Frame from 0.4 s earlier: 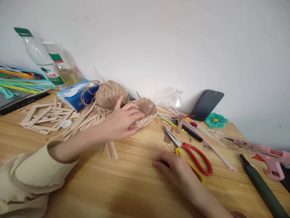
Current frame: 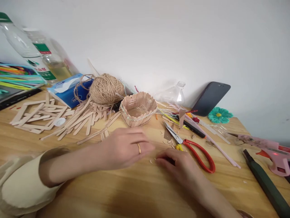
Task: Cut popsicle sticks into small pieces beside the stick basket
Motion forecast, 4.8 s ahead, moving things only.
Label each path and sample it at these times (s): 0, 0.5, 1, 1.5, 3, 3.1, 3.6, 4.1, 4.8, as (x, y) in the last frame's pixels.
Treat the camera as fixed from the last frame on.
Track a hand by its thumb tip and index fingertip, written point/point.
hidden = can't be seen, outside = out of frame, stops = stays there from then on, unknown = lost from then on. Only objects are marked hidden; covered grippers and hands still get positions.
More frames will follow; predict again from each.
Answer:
scissors with red and yellow handles: (183, 144) (183, 144) (181, 146) hidden (190, 144) (189, 143) (183, 142) (183, 142) (187, 143)
small popsicle stick piece: hidden hidden (171, 143) (172, 144) (179, 121) (177, 118) (176, 119) (176, 121) (175, 118)
left hand: (148, 148)/(153, 147) (155, 156)/(156, 157) (154, 151)/(155, 155) (166, 141)/(170, 145) (177, 121)/(176, 120) (176, 120)/(174, 118) (177, 119)/(174, 119) (177, 121)/(175, 122) (176, 119)/(172, 120)
right hand: (159, 158)/(158, 162) (189, 142)/(187, 143) (190, 163)/(187, 148) unknown

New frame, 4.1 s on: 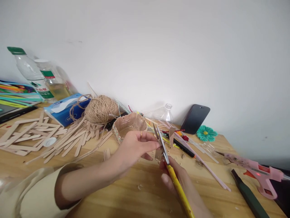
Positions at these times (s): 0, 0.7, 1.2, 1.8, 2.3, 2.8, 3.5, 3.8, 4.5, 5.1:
scissors with red and yellow handles: (168, 164) (171, 165) (171, 168) (170, 168) (169, 168) (170, 168) (172, 170) stops
small popsicle stick piece: (160, 144) (158, 141) (161, 145) (162, 147) (161, 148) (161, 147) (161, 147) (162, 148) (162, 150) (161, 151)
left hand: (161, 143)/(160, 145) (160, 142)/(156, 143) (163, 145)/(159, 146) (164, 147)/(160, 150) (163, 147)/(158, 149) (163, 146)/(158, 150) (162, 148)/(158, 149) (164, 148)/(159, 147) (164, 152)/(160, 151) (163, 151)/(160, 151)
right hand: (158, 172)/(161, 173) (169, 180)/(164, 178) (168, 183)/(161, 176) (163, 178)/(160, 175) (165, 182)/(159, 180) (167, 179)/(166, 183) (171, 183)/(157, 174) (167, 182)/(166, 181) (168, 184)/(161, 177) (166, 184)/(173, 186)

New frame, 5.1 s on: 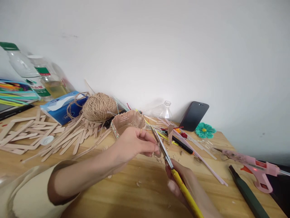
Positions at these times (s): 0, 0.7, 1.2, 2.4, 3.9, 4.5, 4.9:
scissors with red and yellow handles: (171, 167) (172, 167) (173, 166) (173, 167) (180, 163) (186, 161) (186, 161)
small popsicle stick piece: (159, 147) (158, 140) (160, 142) (159, 142) (161, 171) (163, 164) (163, 166)
left hand: (161, 148)/(158, 147) (159, 141)/(156, 141) (161, 143)/(157, 143) (160, 142)/(156, 143) (161, 169)/(163, 173) (163, 160)/(165, 161) (165, 164)/(165, 163)
right hand: (164, 180)/(171, 182) (168, 181)/(167, 183) (166, 180)/(164, 181) (170, 182)/(172, 181) (163, 173)/(165, 170) (163, 168)/(168, 168) (163, 168)/(168, 168)

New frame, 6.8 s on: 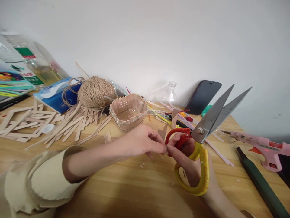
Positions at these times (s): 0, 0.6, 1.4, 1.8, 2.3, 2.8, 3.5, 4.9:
scissors with red and yellow handles: (198, 140) (182, 146) (174, 149) (174, 149) (175, 149) (177, 150) (177, 147) (175, 149)
small popsicle stick piece: (165, 150) (164, 122) (166, 122) (165, 122) (165, 122) (164, 122) (161, 120) (159, 121)
left hand: (167, 150)/(166, 150) (166, 122)/(164, 123) (167, 121)/(163, 125) (166, 121)/(162, 125) (166, 121)/(162, 124) (166, 120)/(162, 121) (164, 122)/(161, 118) (160, 121)/(160, 122)
right hand: (165, 145)/(173, 144) (169, 155)/(170, 159) (162, 161)/(161, 156) (161, 159)/(161, 156) (162, 160)/(166, 158) (171, 163)/(173, 165) (172, 161)/(169, 158) (166, 161)/(171, 162)

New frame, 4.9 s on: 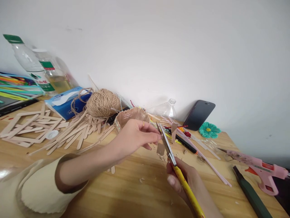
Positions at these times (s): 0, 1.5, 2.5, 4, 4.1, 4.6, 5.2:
right hand: (166, 176)/(170, 177) (169, 176)/(171, 177) (167, 175)/(166, 175) (166, 174)/(172, 179) (166, 173)/(173, 179) (165, 173)/(174, 181) (161, 172)/(176, 182)

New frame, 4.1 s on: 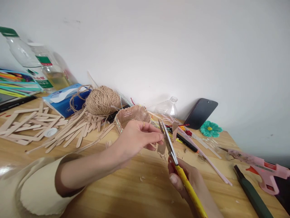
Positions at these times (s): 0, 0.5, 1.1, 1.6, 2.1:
scissors with red and yellow handles: (176, 163) (176, 164) (176, 163) (185, 156) (181, 156)
small popsicle stick piece: (164, 136) (164, 136) (165, 136) (166, 144) (138, 176)
left hand: (164, 136)/(163, 138) (164, 135)/(163, 138) (165, 135)/(163, 138) (167, 142)/(163, 143) (136, 174)/(141, 178)
right hand: (168, 174)/(174, 179) (167, 173)/(176, 181) (163, 172)/(177, 181) (177, 161)/(180, 177) (174, 160)/(183, 180)

